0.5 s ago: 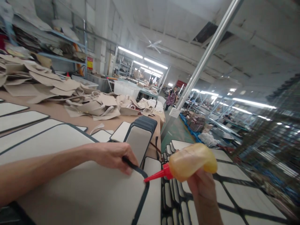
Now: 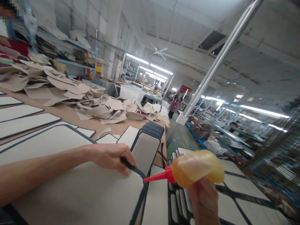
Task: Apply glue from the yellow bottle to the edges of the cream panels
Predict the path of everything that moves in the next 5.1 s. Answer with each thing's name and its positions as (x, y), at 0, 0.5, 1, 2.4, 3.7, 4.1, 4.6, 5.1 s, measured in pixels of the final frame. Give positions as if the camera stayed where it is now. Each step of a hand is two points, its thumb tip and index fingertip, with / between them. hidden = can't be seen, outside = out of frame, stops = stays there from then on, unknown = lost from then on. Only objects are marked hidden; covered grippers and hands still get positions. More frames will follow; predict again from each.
yellow glue bottle with red nozzle: (195, 169) (185, 162) (182, 165) (184, 184) (188, 184) (186, 178) (180, 176) (173, 178)
cream panel with dark border: (77, 187) (74, 184) (67, 190) (61, 195) (69, 189) (80, 189) (82, 194) (77, 200)
left hand: (128, 178)/(127, 179) (125, 167)/(117, 168) (124, 166)/(117, 170) (121, 158)/(123, 164) (120, 139)/(121, 139) (121, 139)/(120, 140) (121, 140)/(116, 140) (120, 143)/(113, 143)
right hand: (200, 170)/(199, 157) (190, 163)/(190, 151) (187, 166)/(187, 154) (188, 183)/(186, 162) (191, 185)/(201, 177) (190, 179)/(199, 169) (183, 177)/(191, 166) (177, 179)/(181, 168)

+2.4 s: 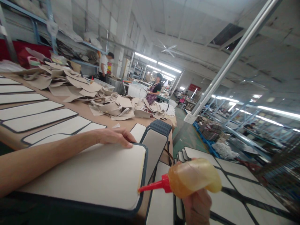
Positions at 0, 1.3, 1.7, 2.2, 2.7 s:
yellow glue bottle with red nozzle: (192, 178) (196, 179) (194, 173) (188, 171) (181, 172)
cream panel with dark border: (87, 174) (90, 171) (99, 173) (100, 177) (96, 182)
left hand: (134, 149)/(135, 155) (131, 133)/(132, 133) (133, 133)/(130, 134) (133, 133)/(127, 134) (131, 136)/(125, 137)
right hand: (196, 177)/(194, 159) (199, 178)/(210, 174) (198, 174)/(208, 166) (191, 171)/(199, 163) (185, 173)/(189, 164)

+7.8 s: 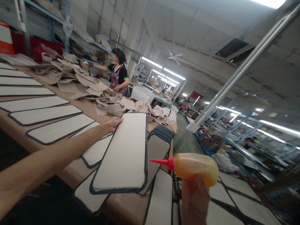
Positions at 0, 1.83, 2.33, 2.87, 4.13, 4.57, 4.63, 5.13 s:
yellow glue bottle with red nozzle: (194, 168) (188, 177) (173, 177) (161, 172) (194, 171) (195, 164) (196, 165) (199, 172)
cream panel with dark border: (125, 152) hidden hidden (141, 144) (113, 155) (111, 160) (111, 160) (111, 163)
right hand: (200, 170)/(201, 161) (195, 178)/(193, 166) (181, 181)/(178, 174) (168, 175)/(164, 169) (199, 173)/(198, 165) (200, 166)/(202, 157) (201, 167)/(203, 157) (205, 173)/(205, 163)

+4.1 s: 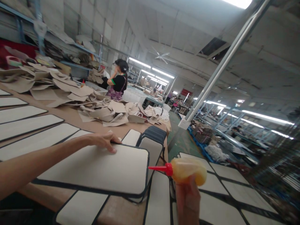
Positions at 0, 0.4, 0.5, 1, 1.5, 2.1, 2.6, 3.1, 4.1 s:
yellow glue bottle with red nozzle: (187, 171) (186, 164) (187, 165) (191, 172) (190, 176) (191, 184) (193, 189) (195, 187) (190, 176)
cream panel with dark border: (98, 167) (94, 174) (94, 175) (94, 178) (91, 178) (87, 177) (87, 175) (91, 170) (97, 181)
left hand: (118, 154)/(121, 152) (114, 160)/(121, 157) (114, 160)/(122, 157) (114, 159)/(122, 159) (112, 158)/(118, 160) (109, 157)/(116, 154) (109, 155)/(117, 156) (111, 150)/(117, 147) (114, 154)/(119, 157)
right hand: (191, 172)/(190, 164) (191, 165)/(193, 155) (192, 166)/(194, 155) (196, 173)/(196, 160) (196, 177)/(194, 163) (198, 188)/(194, 168) (200, 193)/(196, 175) (199, 190)/(204, 175) (194, 176)/(204, 169)

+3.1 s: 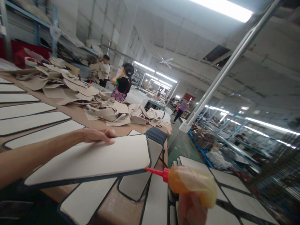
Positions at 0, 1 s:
yellow glue bottle with red nozzle: (191, 183) (187, 173)
cream panel with dark border: (96, 161) (101, 172)
left hand: (115, 144)/(120, 143) (117, 149)/(121, 153)
right hand: (194, 185)/(200, 174) (190, 172)/(199, 167)

